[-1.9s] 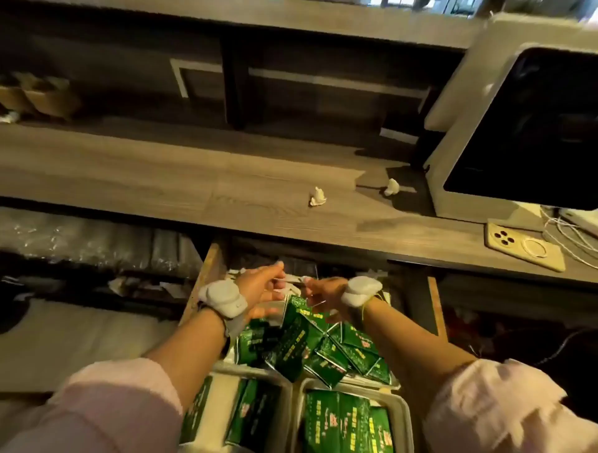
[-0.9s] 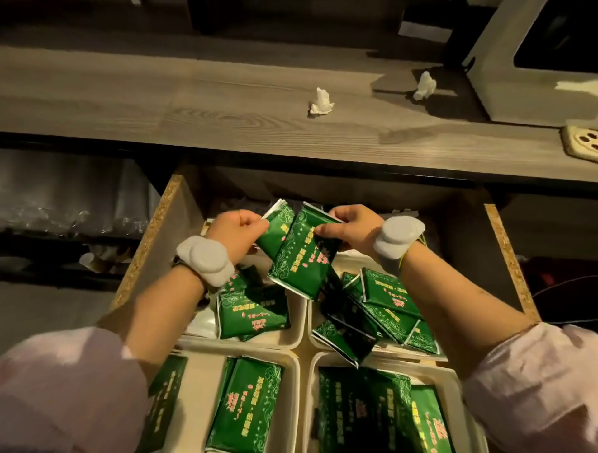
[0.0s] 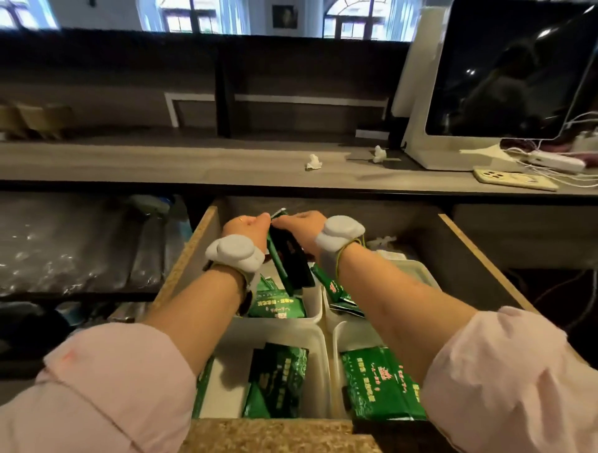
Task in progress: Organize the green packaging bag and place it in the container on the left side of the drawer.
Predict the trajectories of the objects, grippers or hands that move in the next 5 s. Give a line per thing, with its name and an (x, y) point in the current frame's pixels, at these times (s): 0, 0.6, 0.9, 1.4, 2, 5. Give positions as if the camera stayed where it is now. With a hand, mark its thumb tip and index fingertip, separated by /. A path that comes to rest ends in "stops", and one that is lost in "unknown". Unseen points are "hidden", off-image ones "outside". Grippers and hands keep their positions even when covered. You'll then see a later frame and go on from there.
bunch of green packets: (288, 257) (261, 251) (241, 267) (240, 273) (225, 279) (221, 386)
left hand: (267, 211)/(267, 227) (278, 229)/(270, 230) (243, 245)/(238, 237) (239, 233)/(235, 225) (226, 253)/(227, 229) (251, 270)/(253, 267)
right hand: (268, 220)/(271, 233) (272, 216)/(243, 232) (274, 297)/(272, 292) (272, 252)/(267, 257) (254, 291)/(268, 273) (267, 302)/(271, 291)

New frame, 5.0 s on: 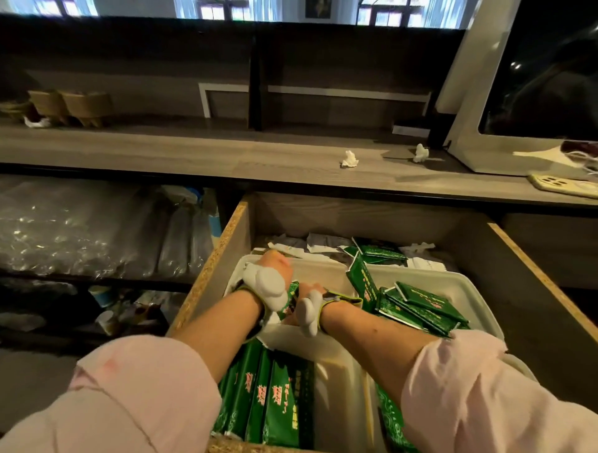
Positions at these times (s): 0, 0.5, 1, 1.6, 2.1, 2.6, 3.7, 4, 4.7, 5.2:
bunch of green packets: (291, 299) (301, 266) (315, 271) (346, 289) (326, 282) (347, 285) (332, 305) (317, 373) (273, 409) (286, 403)
bunch of green packets: (430, 305) (430, 305) (430, 305) (430, 305) (430, 305) (430, 305) (430, 305) (430, 305) (430, 305) (410, 314)
left hand: (281, 271)/(283, 267) (301, 250)/(298, 260) (317, 263)/(320, 264) (360, 286)/(365, 284) (332, 278)/(324, 270) (373, 270)/(357, 251) (365, 286)/(366, 291) (354, 364)/(362, 365) (296, 355)/(304, 370) (328, 370)/(329, 376)
right hand: (295, 305)/(298, 293) (296, 262)/(302, 272) (359, 277)/(345, 266) (346, 256)/(355, 260) (382, 296)/(387, 294) (371, 231)/(362, 250) (343, 253)/(334, 285) (328, 336)/(331, 359) (308, 381)/(296, 400) (401, 306)/(402, 297)

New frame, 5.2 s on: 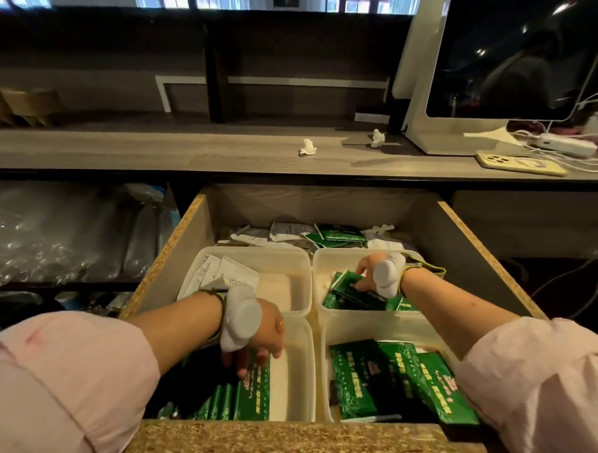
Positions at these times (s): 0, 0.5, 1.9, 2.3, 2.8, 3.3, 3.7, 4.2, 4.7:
bunch of green packets: (360, 291) (353, 249) (310, 269) (314, 269) (306, 273) (313, 291) (320, 287) (302, 287) (280, 329)
left hand: (279, 349)/(281, 355) (345, 248)/(326, 245) (334, 263)/(318, 249) (343, 254)/(328, 248) (326, 277)/(325, 276) (336, 296)/(322, 267) (352, 269)/(352, 277) (320, 271)/(321, 283) (296, 319)/(297, 335)
right hand: (357, 286)/(360, 277) (344, 244)/(348, 242) (377, 306)/(374, 286) (342, 238)/(350, 242) unknown

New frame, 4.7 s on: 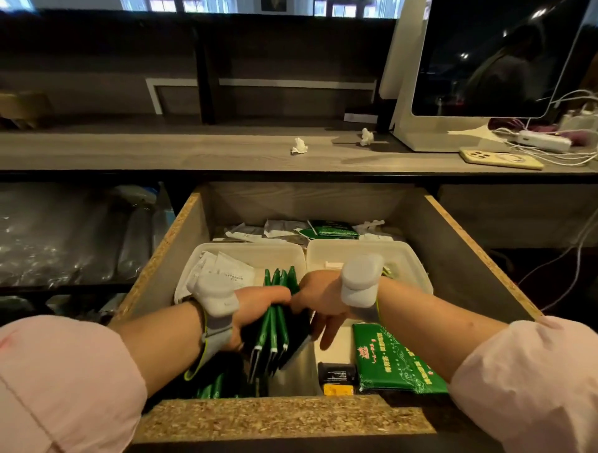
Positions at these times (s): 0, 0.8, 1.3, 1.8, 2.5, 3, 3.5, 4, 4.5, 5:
bunch of green packets: (277, 322) (273, 383) (268, 373) stops
bunch of green packets: (394, 361) (394, 361) (396, 344) (398, 331) (287, 246) (275, 227) (280, 229) (280, 227) (275, 228) (243, 215)
small stack of green packets: (329, 230) (329, 230) (329, 230) (329, 230) (329, 230) (315, 230) (313, 232) (308, 233) (310, 220) (299, 219)
left hand: (293, 307)/(294, 322) (294, 355)/(298, 367) unknown
right hand: (292, 306)/(293, 323) (356, 317)/(352, 325) unknown

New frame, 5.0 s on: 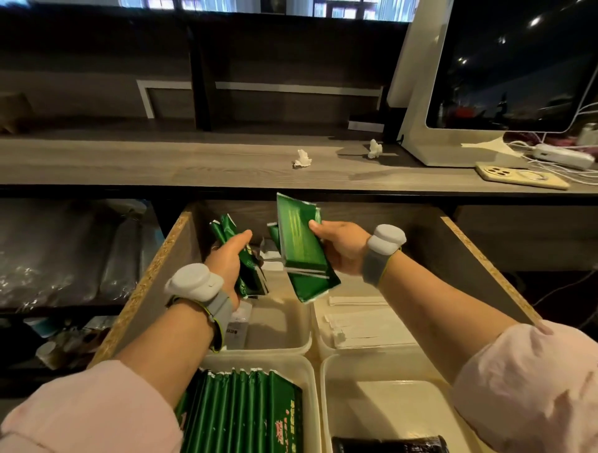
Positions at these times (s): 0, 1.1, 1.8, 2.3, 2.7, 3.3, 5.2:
bunch of green packets: (240, 257) (266, 266) (257, 266) (259, 280) (256, 276) (269, 265) (264, 422)
small stack of green packets: (304, 248) (297, 247) (293, 248) (310, 254) (306, 238) (280, 253) (285, 400)
left hand: (254, 227)/(252, 240) (283, 243)/(305, 248) (273, 245)/(285, 251) (271, 258)/(278, 270) (268, 255)/(278, 264) (274, 227)/(300, 249) (267, 435)/(284, 410)
right hand: (307, 226)/(299, 232) (303, 235)/(285, 245) (295, 216)/(274, 240) (313, 251)/(310, 258) (315, 222)/(317, 226) (277, 244)/(272, 248) (275, 368)/(293, 374)

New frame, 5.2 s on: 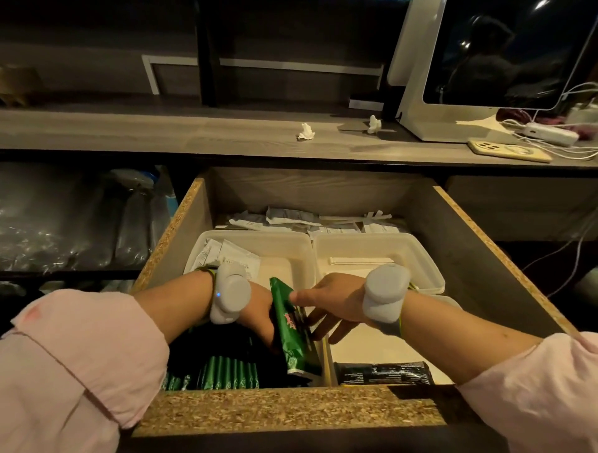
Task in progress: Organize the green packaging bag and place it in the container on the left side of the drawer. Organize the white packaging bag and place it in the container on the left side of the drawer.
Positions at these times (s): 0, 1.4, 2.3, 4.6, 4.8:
small stack of green packets: (293, 327) (295, 347) (305, 336) stops
white packets: (292, 217) (292, 217) (285, 213) (255, 255) (261, 259)
left hand: (279, 350)/(292, 337) (285, 302)/(289, 299) (258, 245)/(265, 239) (245, 246)/(245, 223) (257, 268)/(267, 272)
right hand: (286, 297)/(299, 308) (314, 340)/(317, 331) (293, 222)/(294, 223) (270, 276)/(269, 275) (289, 228)/(281, 232)

